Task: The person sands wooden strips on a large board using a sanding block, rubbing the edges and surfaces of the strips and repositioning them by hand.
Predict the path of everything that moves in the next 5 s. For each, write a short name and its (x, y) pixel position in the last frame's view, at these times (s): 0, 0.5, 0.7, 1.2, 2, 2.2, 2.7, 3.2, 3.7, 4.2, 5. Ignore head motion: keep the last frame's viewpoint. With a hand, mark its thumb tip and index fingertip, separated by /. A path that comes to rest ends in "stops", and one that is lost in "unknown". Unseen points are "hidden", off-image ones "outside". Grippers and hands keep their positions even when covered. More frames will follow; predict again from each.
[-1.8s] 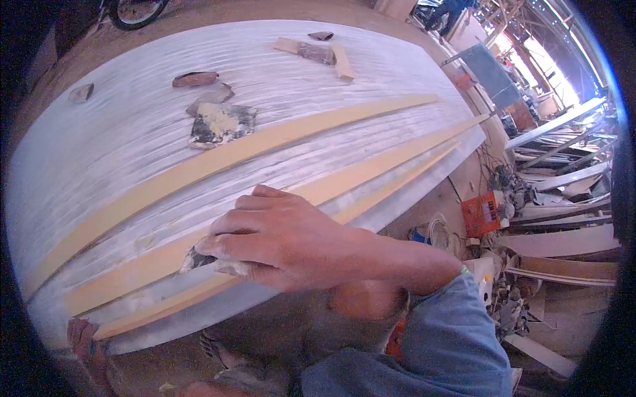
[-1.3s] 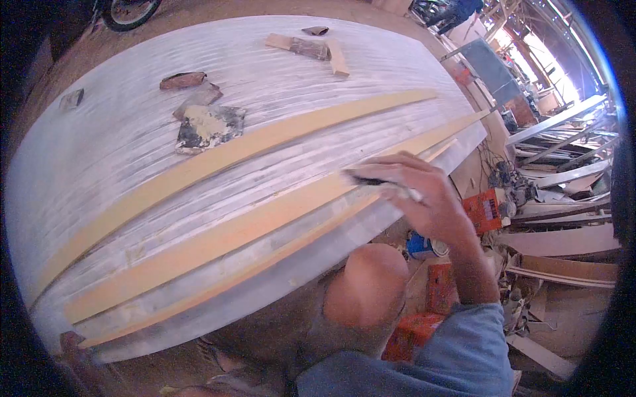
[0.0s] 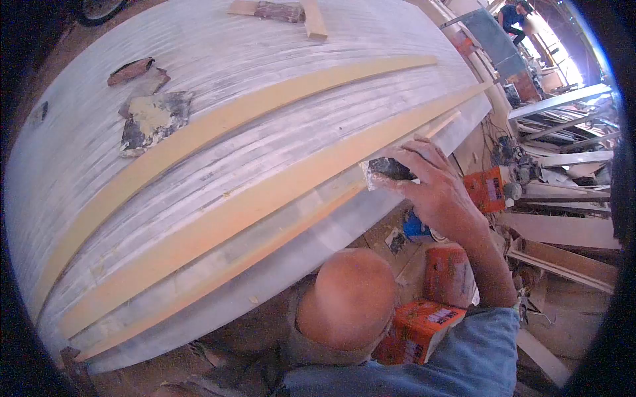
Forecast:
dark putty-smeared scraper: (388, 171) (398, 159) (426, 152) (393, 151) (287, 225) (302, 217) (305, 229) (400, 167) (445, 135) (419, 144) (368, 182)
long thin pale wooden strip: (256, 251) (254, 252) (262, 265) (233, 295) (209, 293) (216, 289) (228, 288) (230, 284) (262, 248) (255, 251) (238, 266)
left hand: (82, 356)/(73, 346) (85, 359)/(75, 349) (88, 363)/(77, 352) (93, 373)/(78, 360) (97, 369)/(87, 364) (98, 368)/(87, 363) (103, 368)/(91, 361) (102, 366)/(91, 361) (109, 362)/(96, 356) (108, 361)/(94, 355) (128, 354)/(110, 348)
right hand: (409, 190)/(382, 179) (417, 182)/(394, 169) (432, 175)/(416, 157) (403, 173)/(386, 154) (320, 235)/(287, 220) (336, 231)/(296, 220) (342, 238)/(301, 233) (338, 209)/(315, 184) (451, 126)/(444, 131) (425, 135)/(415, 141) (375, 183)/(381, 197)

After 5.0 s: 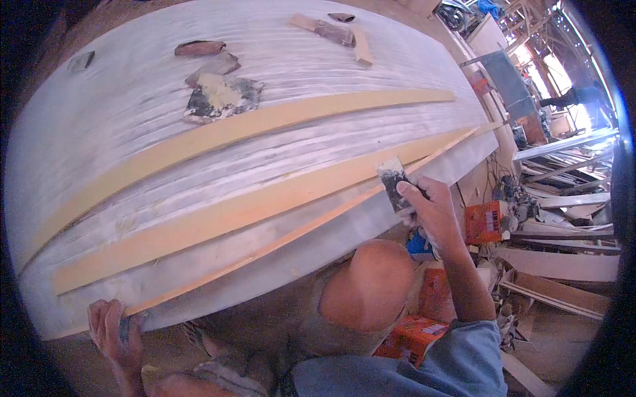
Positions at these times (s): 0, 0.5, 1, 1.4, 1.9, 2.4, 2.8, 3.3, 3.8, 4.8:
dark putty-smeared scraper: (396, 186) (301, 235) (226, 282) (403, 186) (340, 204) (334, 206) (319, 219) (336, 205) (148, 306) (165, 296)
long thin pale wooden strip: (270, 245) (217, 273) (195, 283) (251, 258) (248, 268) (245, 271) (237, 269) (188, 291) (119, 317) (132, 316)
left hand: (132, 318)/(116, 307) (135, 313)/(119, 300) (138, 316)/(123, 305) (98, 329)/(87, 318) (87, 333)/(77, 323) (86, 333)/(76, 324) (85, 330)/(76, 321) (96, 336)/(85, 323) (111, 329)/(100, 316) (112, 332)/(99, 319)
right hand: (401, 186)/(404, 199) (302, 234)/(327, 246) (240, 304)/(232, 278) (416, 204)/(400, 176) (360, 229)/(335, 218) (350, 231)/(338, 215) (345, 244)/(310, 237) (357, 233)/(327, 218) (184, 305)/(139, 306) (199, 319)/(162, 306)

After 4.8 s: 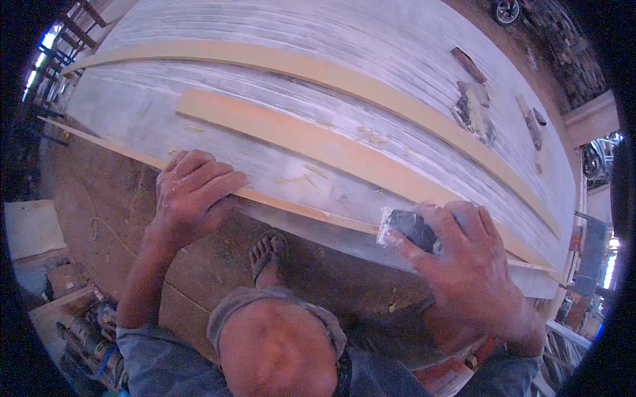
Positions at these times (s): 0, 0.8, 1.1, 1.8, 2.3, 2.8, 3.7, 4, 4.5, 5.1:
dark putty-smeared scraper: (407, 228) (414, 230) (445, 242) (418, 231) (455, 246) (469, 253) (463, 245) (477, 251) (458, 243) (433, 223)
long thin pale wooden strip: (288, 207) (303, 213) (311, 217) (315, 217) (327, 224) (333, 225) (333, 227) (338, 230) (304, 220) (298, 219)
left hand: (229, 200)/(240, 178) (227, 198)/(238, 176) (223, 202)/(235, 177) (225, 197)/(239, 176) (224, 196)/(236, 176) (223, 195)/(232, 175) (222, 193)/(233, 173) (225, 190)/(232, 173) (145, 165)/(145, 144) (142, 164)/(143, 146)
right hand: (423, 266)/(398, 234) (431, 269)/(410, 237) (455, 278)/(431, 247) (434, 272)/(409, 242) (464, 282)/(448, 253) (474, 286)/(464, 255) (470, 280)/(457, 254) (481, 281)/(473, 256) (462, 267)/(454, 245) (445, 258)/(423, 226)

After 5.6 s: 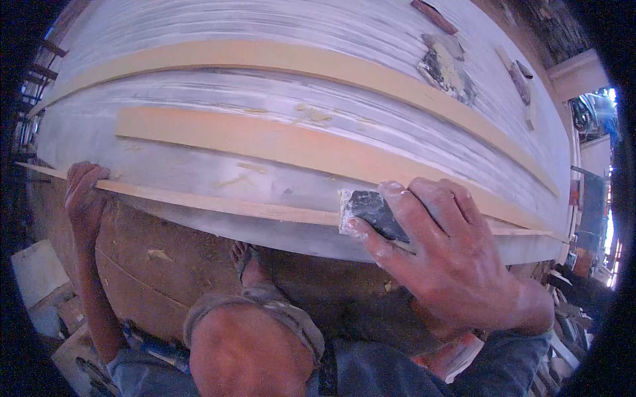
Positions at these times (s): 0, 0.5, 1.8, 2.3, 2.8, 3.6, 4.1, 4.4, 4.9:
dark putty-smeared scraper: (371, 213) (433, 229) (433, 216) (405, 225) (447, 223) (473, 222) (415, 224) (459, 230) (496, 237)
long thin pale wooden strip: (263, 210) (268, 219) (276, 216) (273, 214) (279, 215) (280, 216) (277, 214) (283, 217) (290, 216)
left hand: (104, 186)/(99, 169) (104, 187)/(98, 173) (96, 190)/(93, 174) (99, 189)/(94, 172) (100, 188)/(96, 172) (95, 186)/(91, 171) (103, 186)/(97, 170) (104, 187)/(99, 170) (89, 191)/(85, 175)
right hand: (402, 268)/(363, 226) (445, 278)/(423, 240) (432, 199)/(450, 202) (422, 260)/(395, 238) (458, 256)/(440, 233) (475, 248)/(465, 222) (423, 268)/(402, 237) (460, 270)/(447, 237) (491, 256)/(491, 239)

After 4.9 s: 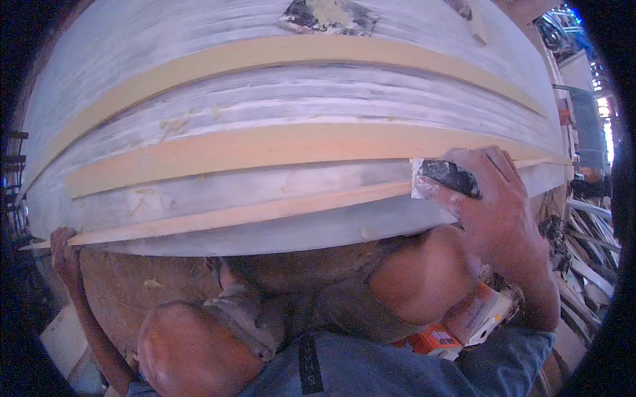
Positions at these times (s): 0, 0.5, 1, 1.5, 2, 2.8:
dark putty-smeared scraper: (444, 178) (443, 173) (445, 186) (488, 155) (487, 157) (497, 161)
long thin pale wooden strip: (248, 213) (246, 218) (254, 220) (256, 205) (259, 205) (272, 205)
left hand: (73, 244)/(67, 232) (69, 246)/(64, 236) (64, 251)/(60, 240) (59, 236)/(57, 228) stops
right hand: (447, 205)/(436, 183) (452, 208)/(425, 179) (455, 220)/(438, 199) (490, 182)/(478, 157) (494, 188)/(474, 155) (497, 184)/(488, 162)

